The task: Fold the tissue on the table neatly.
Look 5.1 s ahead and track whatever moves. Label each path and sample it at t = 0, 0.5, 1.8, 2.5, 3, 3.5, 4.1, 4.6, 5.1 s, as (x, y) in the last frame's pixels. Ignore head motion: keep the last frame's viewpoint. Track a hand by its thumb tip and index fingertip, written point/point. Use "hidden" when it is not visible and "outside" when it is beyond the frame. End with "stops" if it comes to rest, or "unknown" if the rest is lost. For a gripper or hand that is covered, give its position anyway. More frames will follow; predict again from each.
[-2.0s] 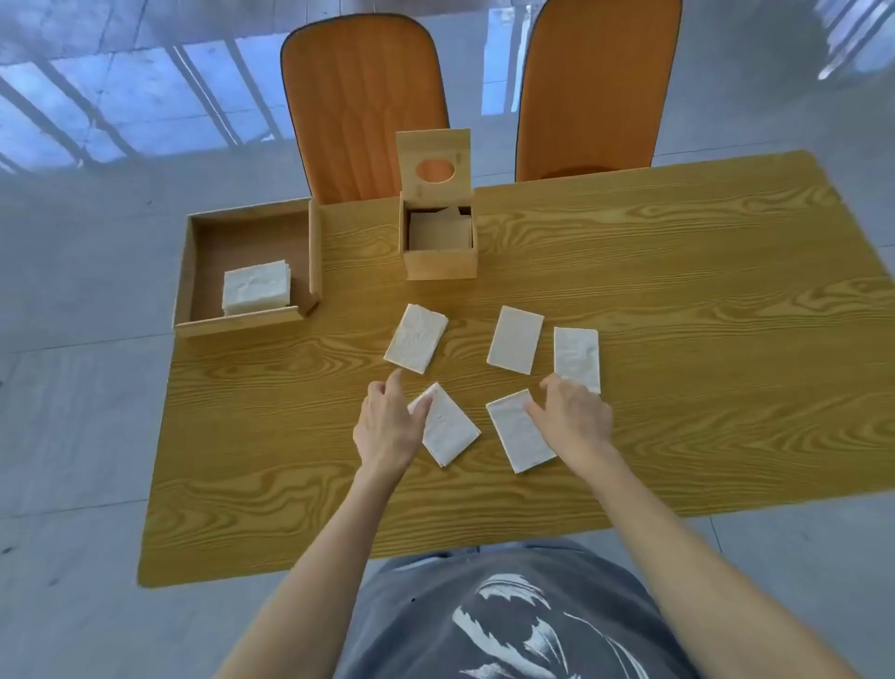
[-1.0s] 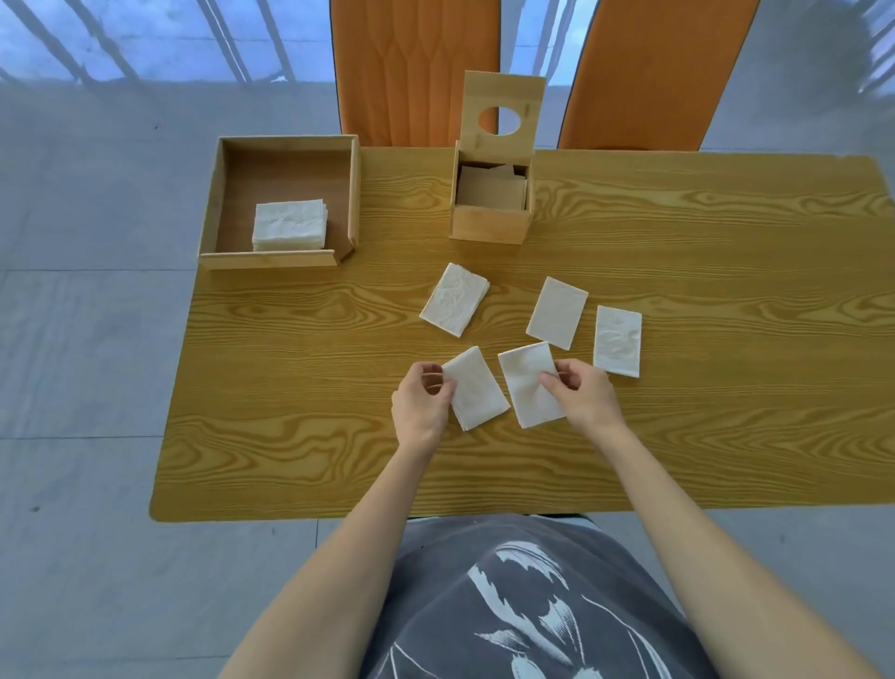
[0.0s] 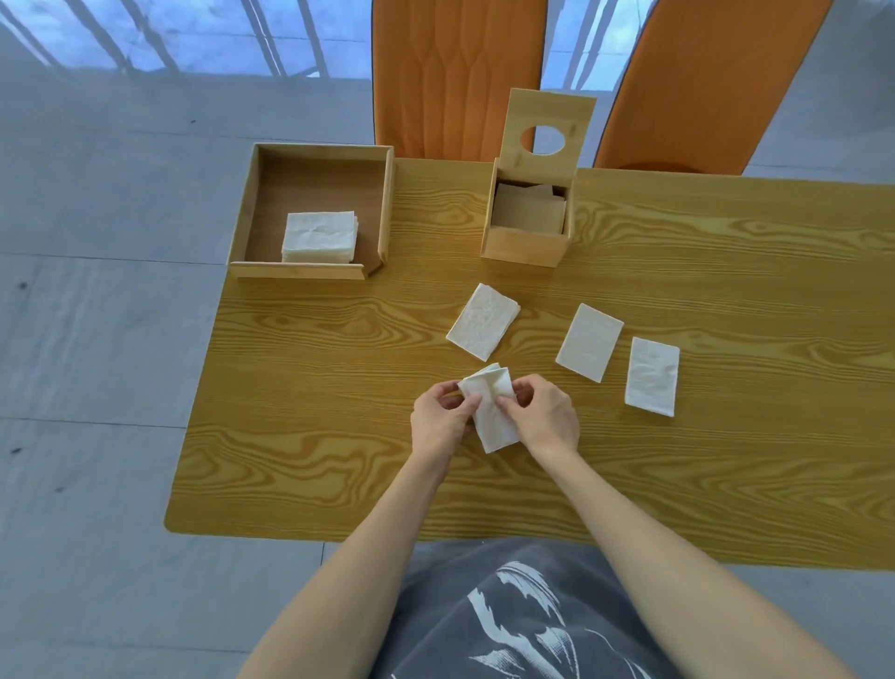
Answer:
folded white tissue: (494, 410) (467, 403) hidden hidden hidden hidden hidden hidden hidden
folded white tissue: (482, 321) (478, 319) (475, 391) (472, 397) (473, 398) (473, 398) (472, 398) hidden hidden
folded white tissue: (589, 342) (589, 342) (589, 342) (589, 342) (589, 337) (561, 344) (542, 347) (480, 396) (478, 398)
left hand: (479, 392)/(465, 386) (444, 387)/(434, 381) (443, 384)/(437, 379) (454, 393)/(436, 378) (452, 391)/(433, 378) (452, 392)/(433, 379) (451, 392)/(432, 380) (452, 391)/(433, 378) (465, 394)/(439, 379)
right hand: (498, 393)/(514, 388) (483, 325)/(510, 330) (491, 398)/(496, 394) (487, 398)/(496, 397) (586, 348)/(614, 350) (569, 359)/(596, 356) (555, 361)/(564, 358) (495, 407)/(500, 403) (489, 402)/(508, 394)

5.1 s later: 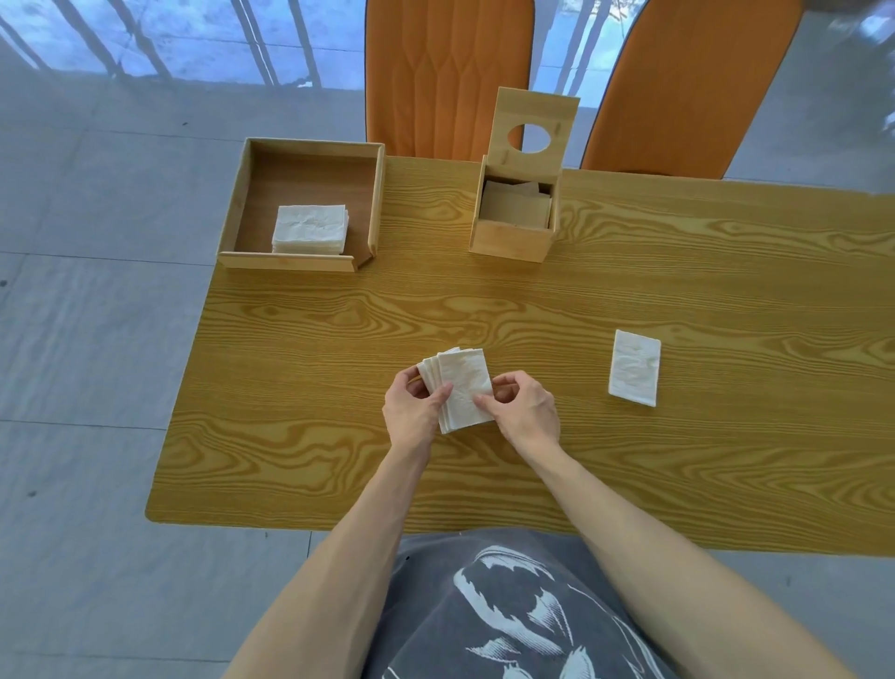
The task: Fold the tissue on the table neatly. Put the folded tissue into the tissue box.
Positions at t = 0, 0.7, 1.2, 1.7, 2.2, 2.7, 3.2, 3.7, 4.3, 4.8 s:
folded white tissue: (466, 388) (489, 386) (490, 386) hidden hidden hidden hidden hidden hidden hidden
folded white tissue: (635, 367) (636, 361) (618, 360) (493, 368) (488, 386) (497, 357) (488, 354) (488, 350) (522, 221) (521, 186)
left hand: (452, 383)/(427, 369) (469, 380)/(443, 365) (469, 379)/(446, 366) (467, 381)/(445, 367) (482, 375)/(451, 357) (484, 362)/(483, 341) (468, 365)/(469, 336) (469, 359)/(472, 334) (499, 200)/(485, 202) (496, 157)/(484, 166)
right hand: (476, 391)/(495, 384) (633, 375)/(659, 384) (617, 373)/(629, 374) (504, 376)/(504, 374) (493, 388)/(499, 395) (505, 369)/(506, 366) (505, 371)/(509, 348) (508, 358)/(504, 346) (552, 218)/(553, 215) (552, 175)/(552, 178)

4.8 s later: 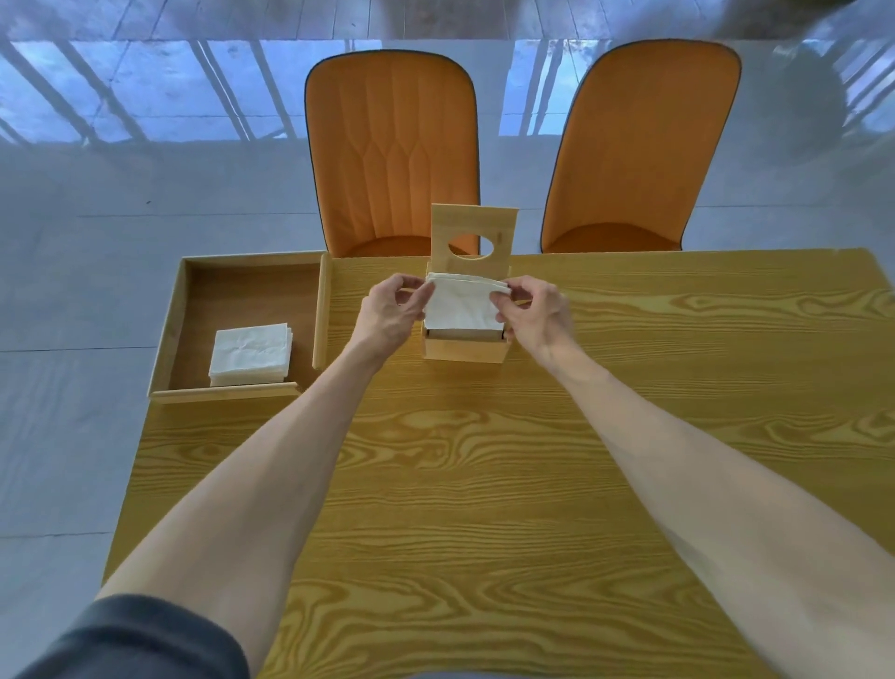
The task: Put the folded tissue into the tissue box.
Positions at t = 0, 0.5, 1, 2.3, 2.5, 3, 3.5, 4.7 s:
stack of white tissues: (250, 354) (250, 354) (250, 354) (241, 352) (240, 352) (245, 350) (295, 392) (438, 390)
left hand: (433, 280)/(425, 283) (433, 290)/(423, 293) (410, 297)/(402, 299) (214, 336)/(199, 332) (216, 340)/(200, 339) (230, 352)/(231, 348) (274, 399)/(290, 382) (420, 381)/(412, 367)
right hand: (496, 290)/(497, 290) (498, 293)/(501, 296) (500, 293)/(506, 289) (272, 343)/(290, 343) (275, 356)/(271, 356) (268, 343)/(292, 334) (314, 403)/(337, 359) (465, 390)/(471, 383)

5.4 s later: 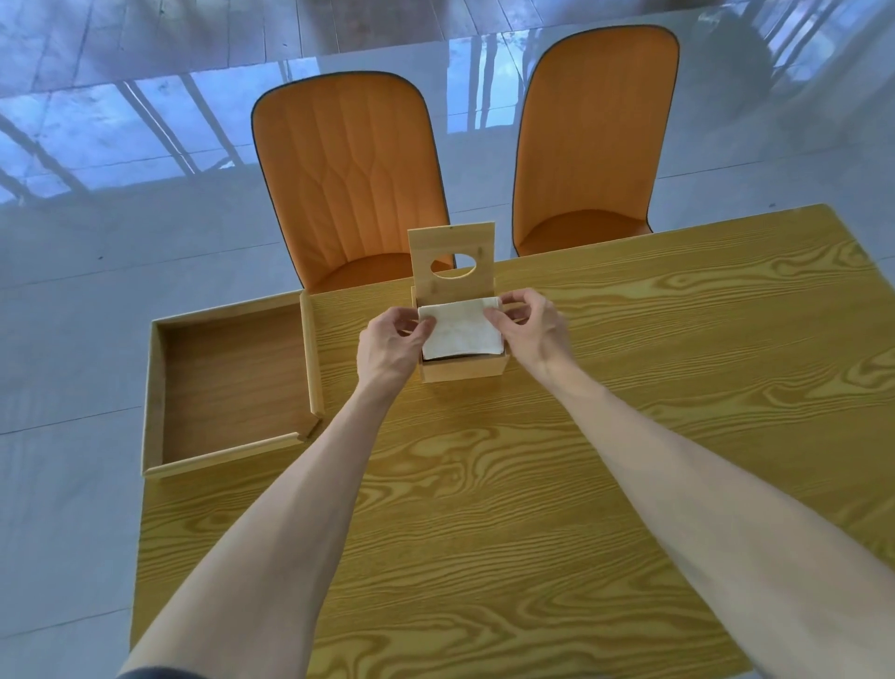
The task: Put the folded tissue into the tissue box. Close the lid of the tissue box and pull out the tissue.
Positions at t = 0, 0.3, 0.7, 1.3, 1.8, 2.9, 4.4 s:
wooden tissue box lid with oval hole: (453, 263) (453, 263) (453, 263) (451, 267) (454, 284) (455, 323) (455, 323)
left hand: (432, 313)/(421, 313) (425, 307)/(417, 314) (421, 314)/(405, 303) (402, 224)/(407, 238) (415, 273)/(404, 282) (434, 357)/(410, 337) (438, 360)/(424, 319)
right hand: (490, 303)/(503, 297) (487, 297)/(498, 299) (496, 304)/(510, 294) (500, 205)/(489, 232) (497, 253)/(506, 267) (498, 341)/(510, 322) (456, 308)/(460, 312)

